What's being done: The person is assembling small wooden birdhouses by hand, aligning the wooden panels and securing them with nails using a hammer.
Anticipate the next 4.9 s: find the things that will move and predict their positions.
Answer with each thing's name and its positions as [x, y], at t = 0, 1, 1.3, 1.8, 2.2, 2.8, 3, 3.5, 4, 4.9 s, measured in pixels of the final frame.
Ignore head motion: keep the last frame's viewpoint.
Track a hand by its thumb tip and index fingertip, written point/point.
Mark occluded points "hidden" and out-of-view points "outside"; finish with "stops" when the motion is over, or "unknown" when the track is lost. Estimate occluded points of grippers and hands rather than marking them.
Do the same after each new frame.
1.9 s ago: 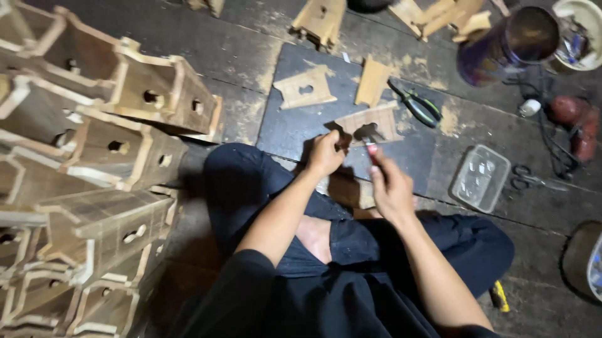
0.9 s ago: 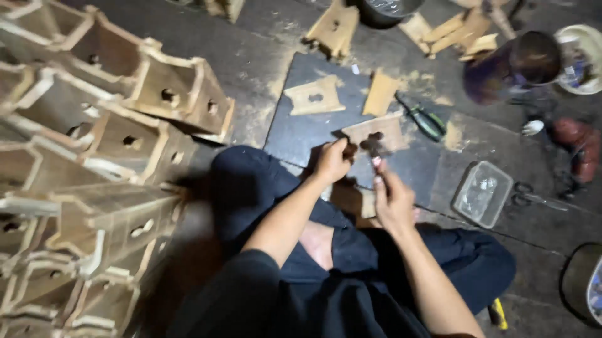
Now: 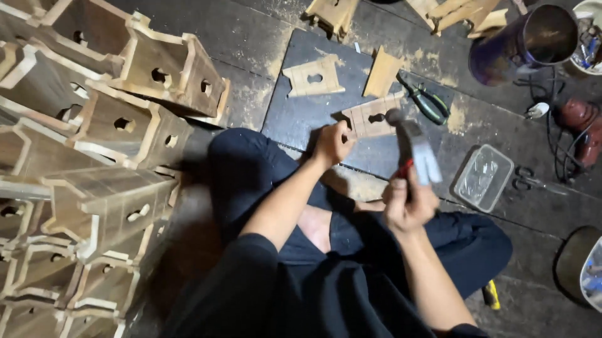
claw hammer with red and black handle: [410, 164] [418, 178] stops
partly assembled wooden birdhouse with keyhole: [373, 118] [374, 122] [371, 122] [375, 130] [379, 132] [377, 130] [376, 131] [376, 131] [375, 132] [370, 126]
left hand: [355, 139]/[346, 136] [354, 141]/[359, 131] [353, 134]/[354, 133] [359, 139]/[339, 112] [363, 143]/[349, 120] [361, 141]/[348, 118] [359, 141]/[349, 119] [360, 141]/[348, 118] [358, 143]/[348, 122] [357, 138]/[344, 115]
right hand: [403, 178]/[407, 166] [435, 176]/[434, 165] [467, 176]/[471, 176] [486, 170]/[486, 171] [466, 175]/[478, 181] [459, 181]/[462, 180] [457, 183]/[466, 183] [459, 181]/[464, 181] [468, 170]/[475, 175] [464, 172]/[470, 169]

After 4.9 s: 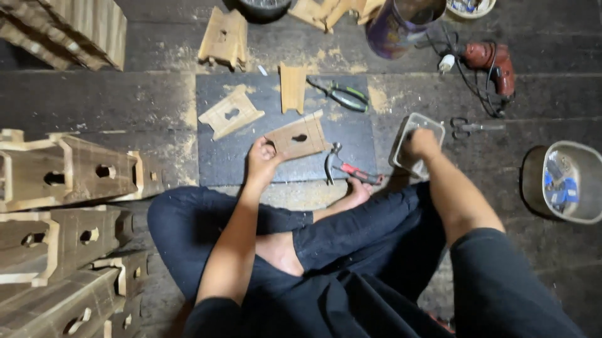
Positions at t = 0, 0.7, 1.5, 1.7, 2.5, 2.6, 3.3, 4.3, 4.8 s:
right hand: [405, 143]/[410, 138] [417, 138]/[418, 134] [304, 150]/[307, 150] [311, 154]/[308, 154] [322, 147]/[313, 134] [321, 148]/[306, 137] [311, 151]/[313, 152] [306, 150]/[305, 149] [347, 182]/[349, 166]

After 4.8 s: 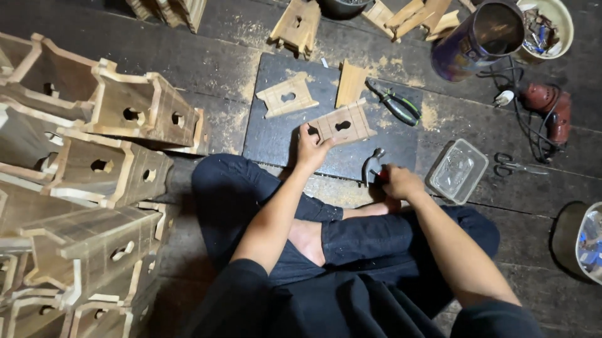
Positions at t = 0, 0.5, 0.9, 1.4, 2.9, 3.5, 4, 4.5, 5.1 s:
claw hammer with red and black handle: [382, 174] [381, 146] [376, 149] [357, 149] [367, 155] [369, 149] [384, 150] [404, 149] [404, 149]
partly assembled wooden birdhouse with keyhole: [340, 126] [341, 127] [340, 127] [341, 125] [338, 125] [340, 123] [340, 124] [343, 138] [324, 134]
left hand: [332, 139]/[311, 124] [336, 139]/[314, 126] [335, 139]/[314, 128] [331, 142]/[312, 125] [337, 132]/[318, 125] [332, 129]/[315, 124] [332, 136]/[311, 119] [323, 137]/[322, 124] [313, 134]/[315, 119]
right hand: [383, 189]/[387, 173] [379, 161]/[381, 151] [376, 165]/[379, 159] [362, 164]/[361, 154] [375, 165]/[368, 161] [376, 162]/[368, 160] [390, 158]/[388, 149] [385, 135]/[372, 141] [310, 173]/[304, 171]

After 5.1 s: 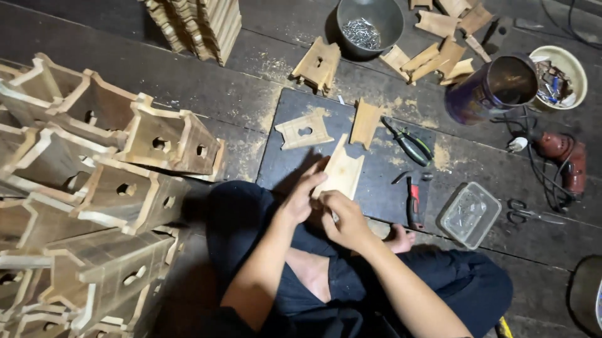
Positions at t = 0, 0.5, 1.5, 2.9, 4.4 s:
partly assembled wooden birdhouse with keyhole: [340, 173] [275, 169] [361, 165] [353, 166] [350, 166]
plain notched wooden panel: [367, 123] [364, 122] [357, 182] [348, 184] [347, 184]
left hand: [330, 173]/[332, 156] [285, 197]/[259, 153] [347, 184]/[369, 154] [334, 183]/[326, 168] [330, 184]/[324, 173]
right hand: [325, 210]/[319, 208] [349, 141]/[379, 122] [367, 182]/[375, 175] [373, 188]/[374, 184] [367, 189]/[368, 184]

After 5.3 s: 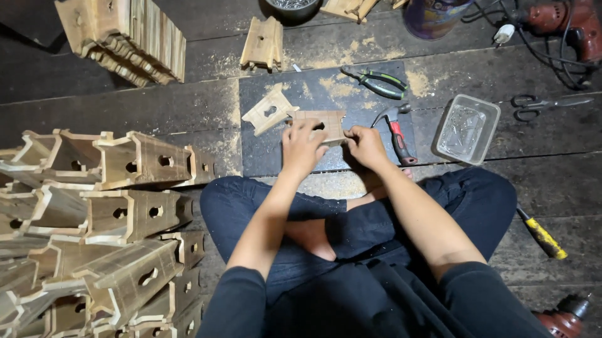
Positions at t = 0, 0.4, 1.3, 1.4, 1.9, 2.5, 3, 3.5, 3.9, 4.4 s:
right hand: [349, 141]/[347, 138] [348, 142]/[347, 139] [457, 127]/[473, 124] [448, 139]/[464, 131] [446, 133]/[457, 130] [441, 103]/[442, 103] [343, 136]/[343, 135] [342, 136]/[345, 136] [344, 138]/[344, 137] [333, 144]/[331, 125]

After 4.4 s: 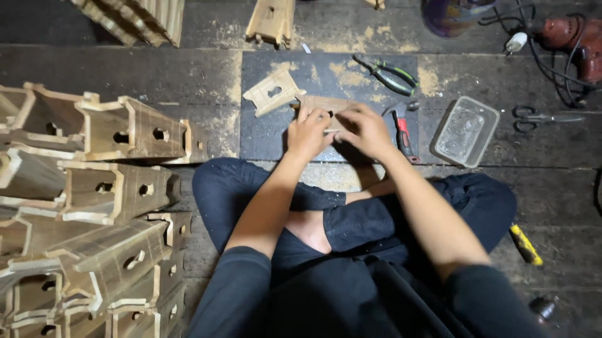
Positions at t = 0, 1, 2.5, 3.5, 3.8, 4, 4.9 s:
claw hammer with red and black handle: [402, 127] [374, 132] [390, 143] [400, 162] [351, 146] [387, 149] [388, 125]
left hand: [333, 134]/[326, 129] [331, 134]/[324, 128] [331, 137]/[326, 127] [332, 136]/[325, 130] [332, 132]/[326, 129] [330, 137]/[326, 130] [308, 138]/[299, 122]
right hand: [338, 134]/[339, 114] [375, 140]/[378, 132] [388, 156]/[392, 142] [400, 171]/[406, 153] [358, 159]/[363, 150] [389, 160]/[387, 150] [388, 132]/[388, 127]

